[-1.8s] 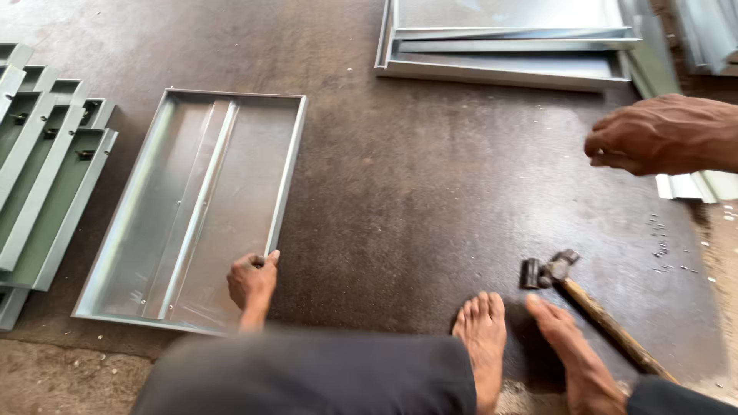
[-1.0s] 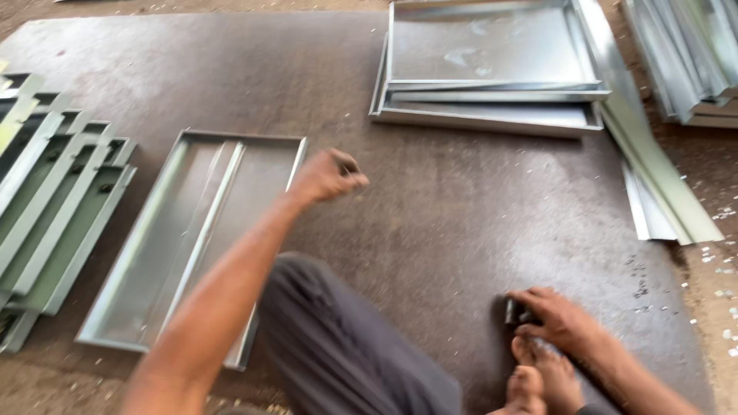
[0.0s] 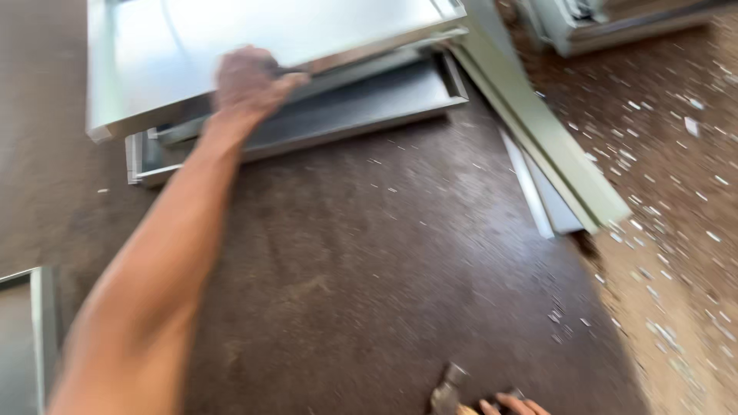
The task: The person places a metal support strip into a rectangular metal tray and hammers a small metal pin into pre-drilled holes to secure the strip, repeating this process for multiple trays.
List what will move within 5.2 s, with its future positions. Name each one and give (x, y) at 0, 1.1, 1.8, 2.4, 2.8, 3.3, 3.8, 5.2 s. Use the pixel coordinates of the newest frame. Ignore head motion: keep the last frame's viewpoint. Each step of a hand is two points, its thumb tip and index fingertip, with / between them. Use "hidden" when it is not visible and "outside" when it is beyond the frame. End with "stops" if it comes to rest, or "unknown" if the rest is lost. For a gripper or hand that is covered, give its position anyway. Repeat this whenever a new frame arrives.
smudged rectangular metal tray: (271, 40) (309, 363) (310, 344) (273, 413) (273, 413) (239, 414) outside outside
pale green metal support strip: (530, 121) (530, 144) (548, 160) outside outside outside outside (293, 369)
wooden-handled hammer: (455, 403) (455, 403) (455, 403) (455, 403) (455, 403) outside outside outside
left hand: (310, 82)/(276, 88) outside outside (561, 380)/(549, 373) (352, 408)/(362, 401) outside outside outside/(127, 396)
right hand: (480, 387)/(493, 377) (581, 203)/(598, 189) (598, 205)/(613, 205) outside/(611, 397) (514, 413)/(509, 374) outside outside (539, 342)/(549, 325)

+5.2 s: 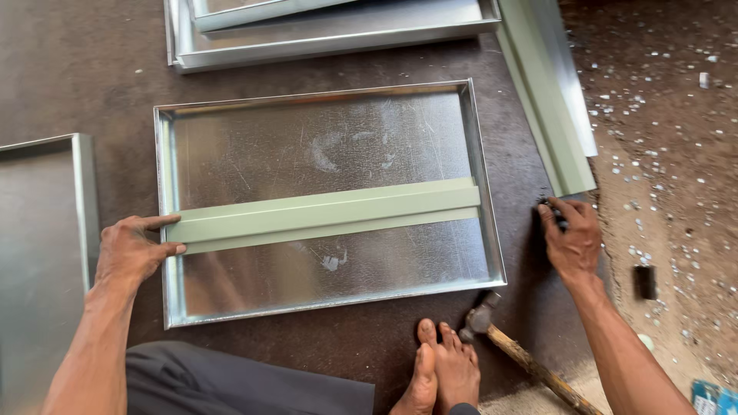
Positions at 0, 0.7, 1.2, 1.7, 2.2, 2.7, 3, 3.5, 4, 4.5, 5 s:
smudged rectangular metal tray: (326, 202) (326, 202) (326, 202) (318, 196) (303, 205) stops
pale green metal support strip: (326, 216) (313, 220) (297, 220) (309, 219) (303, 219) stops
wooden-handled hammer: (525, 360) (525, 360) (525, 360) (525, 360) (525, 360) (525, 360) (525, 360) (513, 368) (493, 229) (648, 238) (644, 251)
short dark steel punch: (643, 282) (643, 282) (643, 282) (643, 282) (643, 282) (725, 289) (569, 296) (433, 149) (421, 151) (439, 168) (412, 149)
left hand: (185, 254)/(174, 220) (160, 255)/(150, 222) (161, 256)/(149, 224) (287, 288)/(273, 263) (396, 337)/(414, 320) (506, 260)/(498, 250) (578, 305)/(565, 289) (440, 166)/(434, 144) (422, 160)/(423, 144) (441, 180)/(443, 167) (422, 157)/(413, 146)
right hand: (543, 209)/(553, 198) (528, 198)/(536, 197) (472, 175)/(471, 158) (473, 186)/(478, 191) (599, 235)/(601, 237) (710, 289)/(727, 297) (567, 327)/(573, 312) (537, 387)/(544, 371) (502, 281)/(496, 291) (590, 256)/(567, 262) (523, 255)/(513, 261)

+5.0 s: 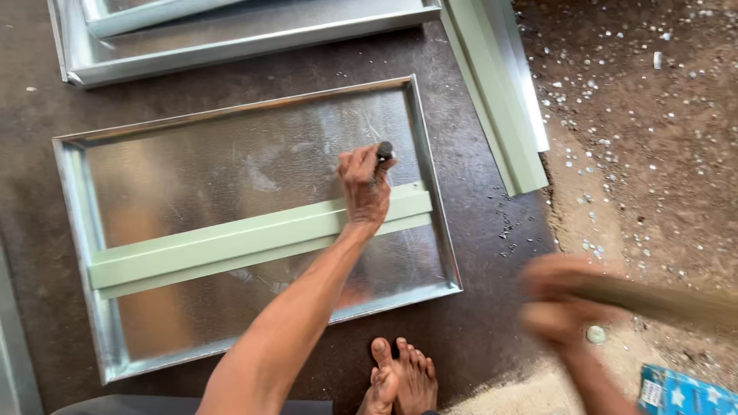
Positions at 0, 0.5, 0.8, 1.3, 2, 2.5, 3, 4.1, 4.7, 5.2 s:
smudged rectangular metal tray: (256, 227) (256, 227) (256, 227) (256, 227) (256, 227) (256, 227) (256, 227) (256, 227) (282, 215) (284, 215)
pale green metal support strip: (261, 239) (261, 239) (261, 239) (285, 226) (272, 228) (272, 224) (267, 224) (270, 227) (290, 220) (291, 222)
wooden-handled hammer: (657, 300) (476, 231) (541, 333) (533, 395) stops
short dark steel punch: (383, 154) (382, 149) (332, 158) (238, 210) (81, 294) (86, 290) (80, 288) (84, 286) (106, 286) (111, 282)
left hand: (395, 158)/(383, 146) (390, 153)/(382, 139) (338, 159)/(338, 147) (128, 286)/(109, 249) (113, 293)/(99, 261) (119, 293)/(103, 262) (114, 290)/(97, 260) (118, 291)/(102, 261) (140, 289)/(124, 260) (149, 290)/(129, 252)
right hand: (511, 271)/(500, 274) (489, 256)/(483, 263) (552, 367)/(564, 374) (520, 263)/(521, 254) (458, 208)/(456, 191) (477, 204)/(476, 204) (504, 214)/(509, 208) (463, 211)/(454, 204) (466, 222)/(472, 217) (465, 230)/(479, 214)

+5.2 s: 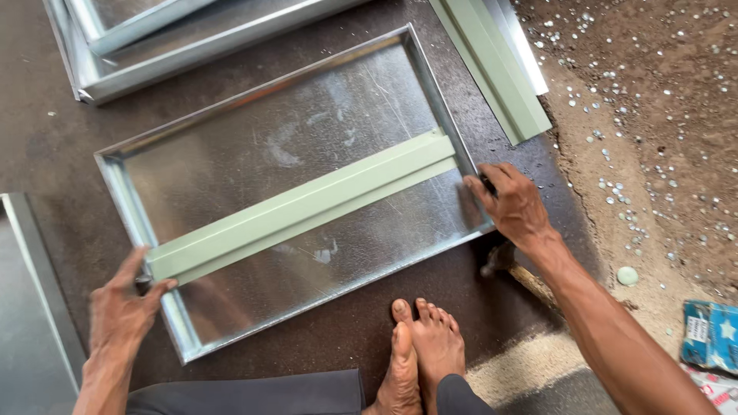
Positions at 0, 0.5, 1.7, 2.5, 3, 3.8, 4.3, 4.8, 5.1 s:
smudged rectangular metal tray: (294, 194) (285, 199) (285, 199) (277, 202) (292, 206) (279, 230) (301, 217) (294, 204) (294, 204)
pale green metal support strip: (302, 207) (295, 221) stops
wooden-handled hammer: (530, 284) (544, 300) outside (523, 320) (523, 320) (523, 320) (553, 308) (438, 244) (459, 215)
short dark steel punch: (143, 280) (424, 151) (423, 123) (330, 281) (328, 280) (326, 277) (350, 277) (338, 186) (346, 207)
left hand: (179, 284)/(156, 251) (430, 161)/(428, 140) (434, 134)/(427, 118) (360, 296)/(337, 268) (349, 296)/(323, 285) (359, 300)/(332, 284) (372, 292)/(346, 282) (348, 197)/(339, 181) (356, 209)/(351, 193)
right hand: (469, 182)/(480, 167) (563, 326)/(581, 312) (410, 333)/(408, 304) (500, 239)/(508, 223) (517, 220)/(523, 210) (428, 298)/(426, 270) (576, 359)/(589, 348) (455, 299)/(455, 305) (471, 281)/(472, 303)

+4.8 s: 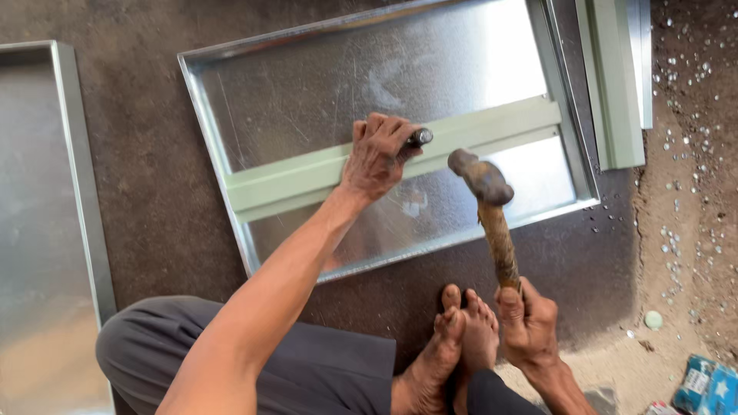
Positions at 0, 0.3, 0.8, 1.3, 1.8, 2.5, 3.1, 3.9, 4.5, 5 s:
smudged rectangular metal tray: (386, 138) (386, 138) (386, 138) (386, 138) (386, 138) (386, 138) (652, 36) (344, 165) (336, 136) (343, 130)
wooden-handled hammer: (496, 231) (531, 208) (682, 200) (462, 213) (469, 212) (530, 295) (544, 278) stops
short dark steel punch: (417, 138) (416, 163) (432, 160) (377, 92) (376, 100) (409, 174) hidden (286, 293) (335, 247) (333, 254)
left hand: (422, 153)/(420, 133) (426, 168)/(427, 150) (424, 170)/(427, 153) (382, 103)/(370, 86) (383, 98)/(371, 81) (423, 176)/(412, 177) unknown
right hand: (505, 289)/(495, 295) (528, 275)/(515, 297) (611, 274)/(588, 301) (485, 263)/(482, 286) (495, 268)/(484, 275) (432, 300)/(446, 281) (524, 227)/(513, 200) (460, 251)/(454, 246) (572, 128)/(573, 119) (498, 118)/(501, 129)

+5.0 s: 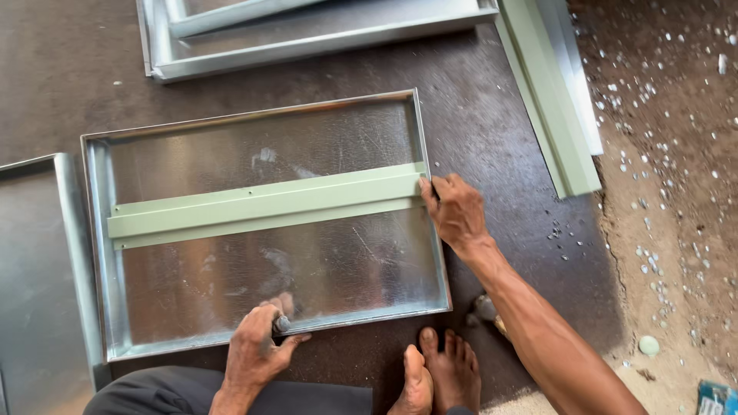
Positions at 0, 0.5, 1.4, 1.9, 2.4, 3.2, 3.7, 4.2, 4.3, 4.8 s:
smudged rectangular metal tray: (265, 221) (275, 216) (271, 211) (271, 211) (271, 211) (267, 203) (268, 203) (270, 206) (272, 203) (276, 208)
wooden-handled hammer: (502, 329) (502, 329) (535, 257) (647, 241) (608, 257) (544, 282) (544, 282) (544, 282) (544, 282) (510, 307)
short dark steel punch: (280, 325) (288, 323) (408, 129) (422, 156) (398, 128) (437, 286) (437, 272) (432, 274) (432, 273) (446, 280)
left hand: (308, 339)/(280, 327) (312, 336)/(289, 324) (410, 138)/(411, 123) (416, 158)/(425, 150) (402, 135)/(398, 121) (442, 297)/(429, 283) (443, 283)/(428, 271) (439, 285)/(424, 275) (437, 286)/(422, 275) (434, 283)/(429, 277)
right hand: (422, 184)/(434, 191) (435, 182)/(445, 189) (540, 316)/(531, 304) (570, 250)/(551, 259) (540, 253)/(526, 258) (553, 215)/(560, 207) (534, 194)/(547, 183) (460, 174)/(453, 166) (450, 165)/(446, 161) (523, 343)/(545, 327)

